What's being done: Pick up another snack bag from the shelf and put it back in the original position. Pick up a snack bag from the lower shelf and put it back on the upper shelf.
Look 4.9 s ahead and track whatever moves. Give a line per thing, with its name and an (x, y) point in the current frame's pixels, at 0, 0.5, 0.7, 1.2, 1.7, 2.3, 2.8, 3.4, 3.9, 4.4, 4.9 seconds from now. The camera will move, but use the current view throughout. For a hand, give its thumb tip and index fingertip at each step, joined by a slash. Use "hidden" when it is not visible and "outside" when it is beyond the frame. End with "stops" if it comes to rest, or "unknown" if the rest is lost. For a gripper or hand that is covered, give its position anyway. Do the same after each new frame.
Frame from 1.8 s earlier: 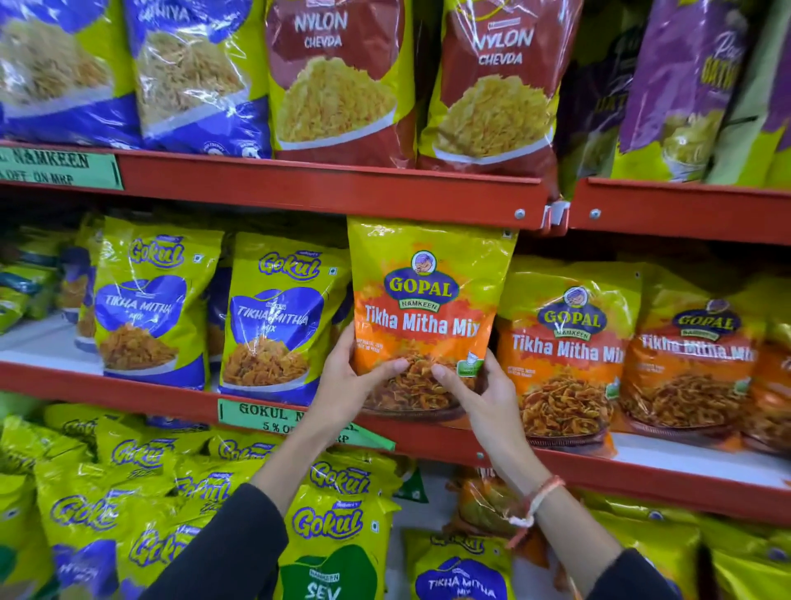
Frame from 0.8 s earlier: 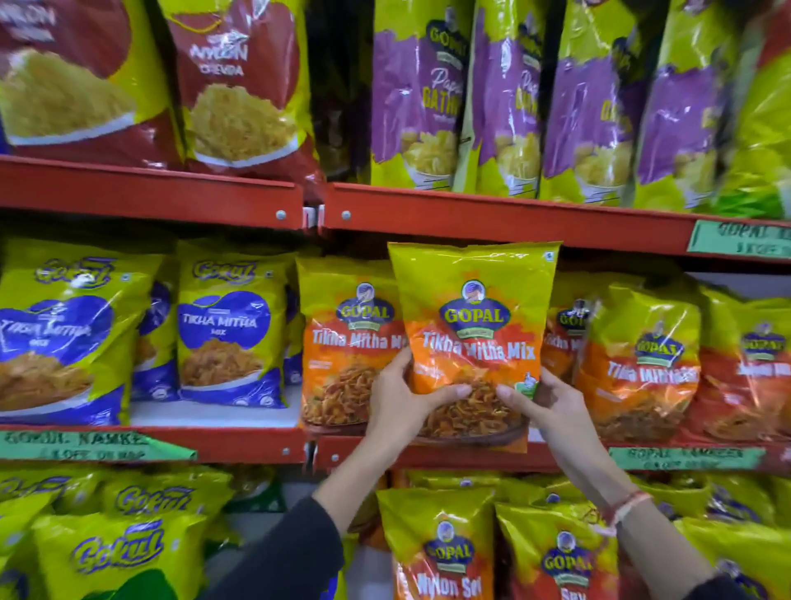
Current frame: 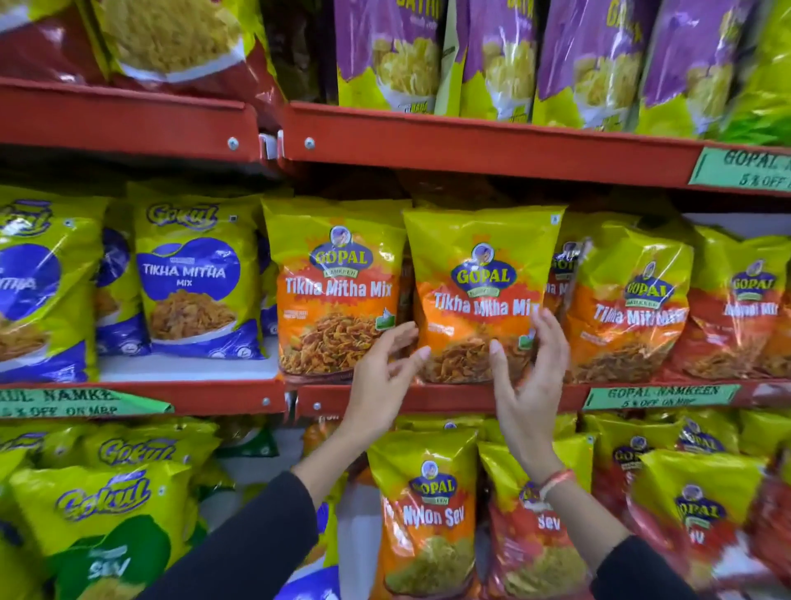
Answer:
yellow and blue Gokul Tikha Mitha Mix bag: (315, 554) (315, 554) (290, 557) (292, 546) (268, 514) (215, 278) (192, 295) (186, 290) (198, 287) (181, 291) (181, 291)
left hand: (426, 351)/(416, 324) (274, 504)/(270, 500) (252, 539)/(241, 553) (239, 575)/(225, 567) (171, 584)/(176, 543) (108, 334)/(100, 301) (102, 269)/(93, 259) (32, 207)/(42, 197) (167, 306)/(148, 262) (333, 267)/(326, 229) (431, 216)/(420, 218)
right hand: (498, 345)/(532, 317) (334, 511)/(334, 512) (317, 545)/(325, 569) (310, 569)/(311, 558) (286, 589)/(302, 539) (220, 349)/(248, 308) (186, 279)/(232, 242) (246, 219)/(266, 207) (187, 321)/(211, 274) (462, 280)/(484, 248) (549, 228)/(547, 235)

